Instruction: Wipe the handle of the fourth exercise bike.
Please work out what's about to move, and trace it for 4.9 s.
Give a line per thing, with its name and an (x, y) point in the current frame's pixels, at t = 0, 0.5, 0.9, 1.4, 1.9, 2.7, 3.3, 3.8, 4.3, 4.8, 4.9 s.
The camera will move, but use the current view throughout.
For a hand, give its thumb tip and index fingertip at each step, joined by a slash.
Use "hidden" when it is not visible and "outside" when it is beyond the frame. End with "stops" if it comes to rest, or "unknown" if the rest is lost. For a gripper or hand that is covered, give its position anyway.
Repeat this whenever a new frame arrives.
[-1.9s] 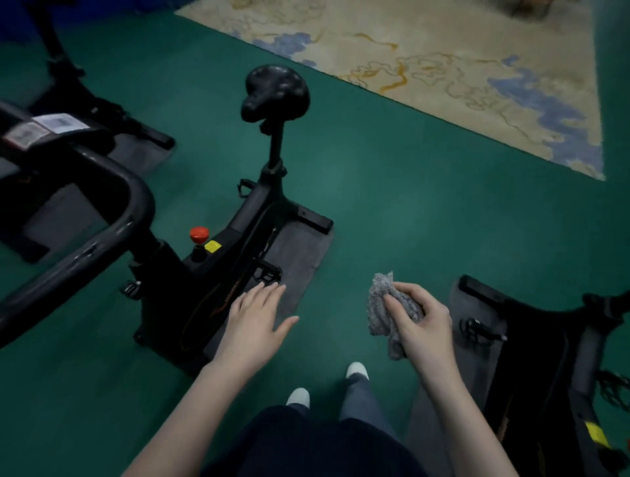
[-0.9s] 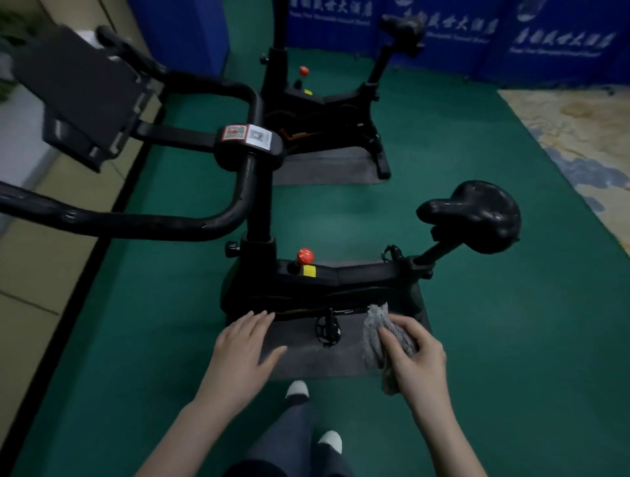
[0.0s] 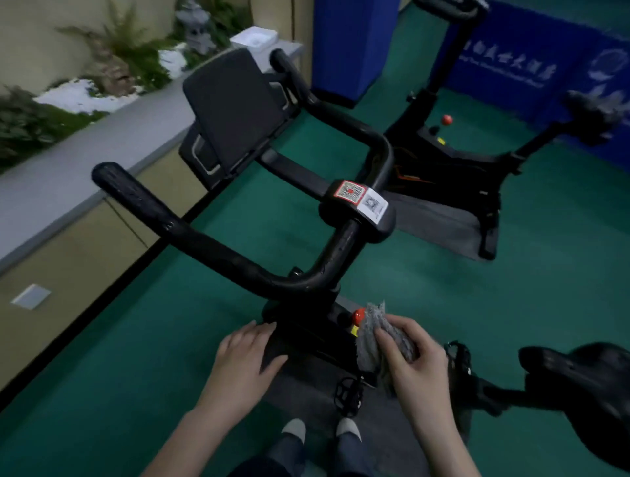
gray cleaning cloth: (380, 340) (342, 263) (206, 204) (80, 166) (88, 178) (156, 196) (122, 200) (120, 213) (156, 237) (128, 223) (122, 220)
left hand: (283, 355)/(275, 313) (247, 328)/(217, 305) (144, 244)/(119, 230) (131, 200)/(119, 188) (132, 197)/(112, 186) (149, 215)/(132, 200) (161, 227)/(147, 219) (174, 231)/(162, 228) (179, 236)/(176, 237) stops
right hand: (377, 333)/(375, 325) (338, 257)/(330, 249) (202, 195)/(189, 186) (76, 151)/(69, 161) (86, 170)/(81, 176) (149, 182)/(150, 199) (123, 192)/(112, 189) (127, 225)/(125, 222) (141, 250)/(148, 235) (99, 223)/(110, 212) (115, 226)/(116, 215)

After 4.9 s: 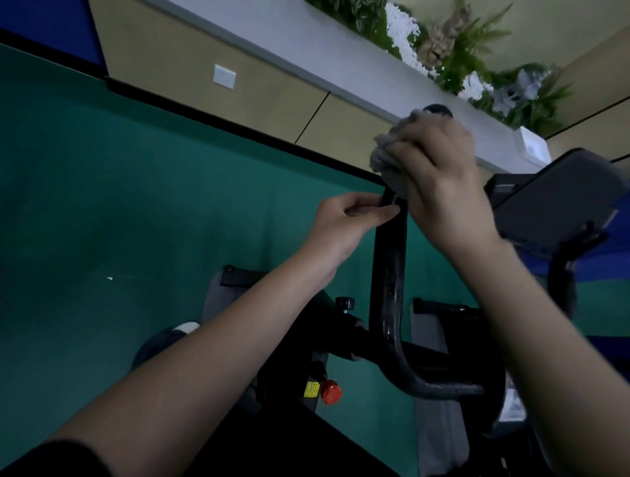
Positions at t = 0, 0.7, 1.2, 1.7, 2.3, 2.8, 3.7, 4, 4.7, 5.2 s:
gray cleaning cloth: (396, 154) (442, 159) (423, 179) (409, 208) (416, 234) (411, 234) (413, 235) (413, 242) (409, 292) (401, 299)
left hand: (395, 208)/(388, 202) (396, 209)/(392, 199) (394, 211)/(394, 202) (393, 212)/(393, 204) (411, 173)/(410, 161) (412, 172)/(413, 160) (412, 173)/(415, 163) (402, 199)/(410, 156) (414, 216)/(402, 211) (412, 215)/(404, 214)
right hand: (389, 152)/(395, 145) (455, 142)/(454, 126) (433, 154)/(415, 143) (421, 185)/(394, 175) (406, 232)/(414, 222) (396, 234)/(407, 218) (409, 234)/(414, 220) (414, 237)/(411, 231) (402, 293)/(409, 276) (402, 306)/(413, 296)

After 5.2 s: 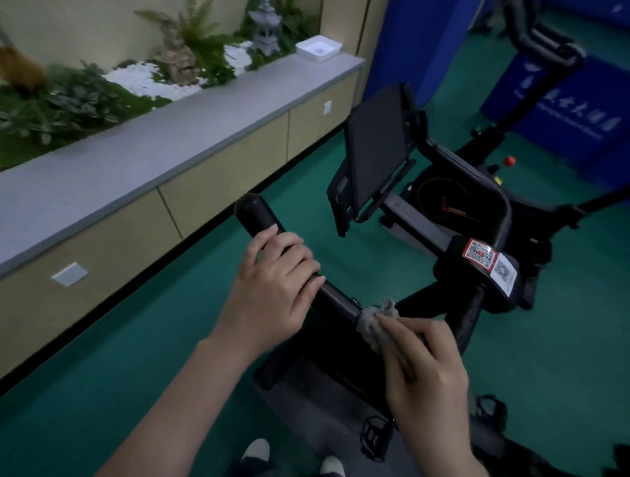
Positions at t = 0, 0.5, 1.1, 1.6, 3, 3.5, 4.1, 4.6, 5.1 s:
gray cleaning cloth: (380, 329) (412, 363) (339, 354) (291, 336) (345, 382) (434, 394) (431, 382) (408, 333) (425, 335)
left hand: (318, 272)/(312, 268) (317, 272)/(308, 269) (301, 275)/(310, 262) (298, 282)/(311, 264) (342, 320)/(332, 287) (344, 318)/(331, 287) (344, 314)/(332, 284) (342, 318)/(331, 286) (380, 341)/(361, 304)
right hand: (386, 333)/(384, 316) (406, 359)/(421, 353) (340, 349)/(349, 348) (301, 308)/(308, 303) (361, 364)/(360, 354) (431, 375)/(448, 370) (419, 376)/(436, 357) (401, 326)/(385, 317) (432, 332)/(408, 328)

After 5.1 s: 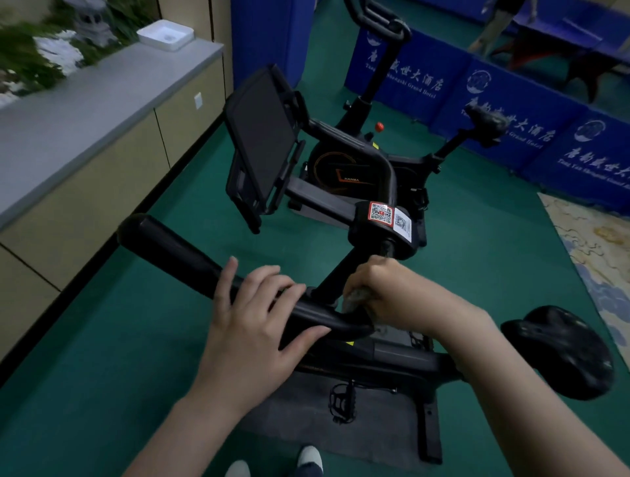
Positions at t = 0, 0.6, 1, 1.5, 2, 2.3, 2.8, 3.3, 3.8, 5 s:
gray cleaning cloth: (358, 300) (384, 294) (390, 282) (401, 271) (386, 314) (384, 323) (362, 252) (364, 273) (401, 299) outside
left hand: (322, 322)/(295, 294) (349, 324)/(321, 305) (368, 321)/(338, 304) (373, 320)/(343, 307) (372, 319)/(341, 309) (370, 319)/(340, 309) (374, 319)/(344, 312) (375, 319)/(343, 312) (371, 328)/(338, 303) outside
right hand: (363, 295)/(343, 299) (387, 295)/(377, 278) (385, 286)/(384, 266) (394, 272)/(400, 255) (389, 299)/(385, 287) (387, 303)/(380, 292) (374, 247)/(360, 251) (364, 264)/(350, 272) (393, 292)/(387, 289) outside

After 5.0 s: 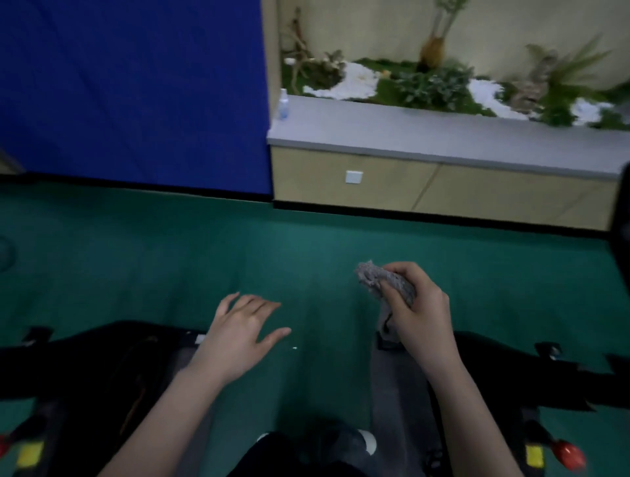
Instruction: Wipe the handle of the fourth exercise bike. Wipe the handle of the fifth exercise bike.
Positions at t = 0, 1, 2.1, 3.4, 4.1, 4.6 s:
gray cleaning cloth: (386, 287) (112, 371) outside outside outside outside
left hand: (290, 326)/(274, 315) outside outside outside outside outside
right hand: (382, 284)/(381, 277) (104, 368)/(85, 370) outside outside outside outside

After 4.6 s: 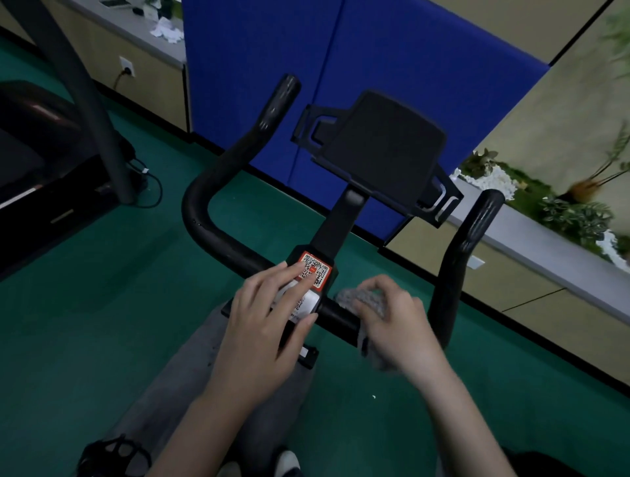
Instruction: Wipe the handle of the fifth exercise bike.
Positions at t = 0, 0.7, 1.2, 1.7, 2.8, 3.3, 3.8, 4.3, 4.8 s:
gray cleaning cloth: (364, 315) (338, 316) (322, 397) (321, 362) (382, 391) (426, 383) (455, 359) (450, 348) (412, 324)
left hand: (311, 311)/(310, 274) (307, 309)/(311, 272) (300, 307)/(311, 273) (298, 308)/(309, 272) (362, 337)/(360, 308) (370, 347)/(358, 319) (375, 345)/(360, 320) stops
right hand: (356, 298)/(355, 294) (336, 322)/(343, 297) (318, 386)/(332, 368) (325, 339)/(326, 330) (378, 370)/(393, 372) (410, 375)/(429, 364) (439, 346)/(448, 335) (430, 339)/(435, 320) (392, 330)/(399, 326)

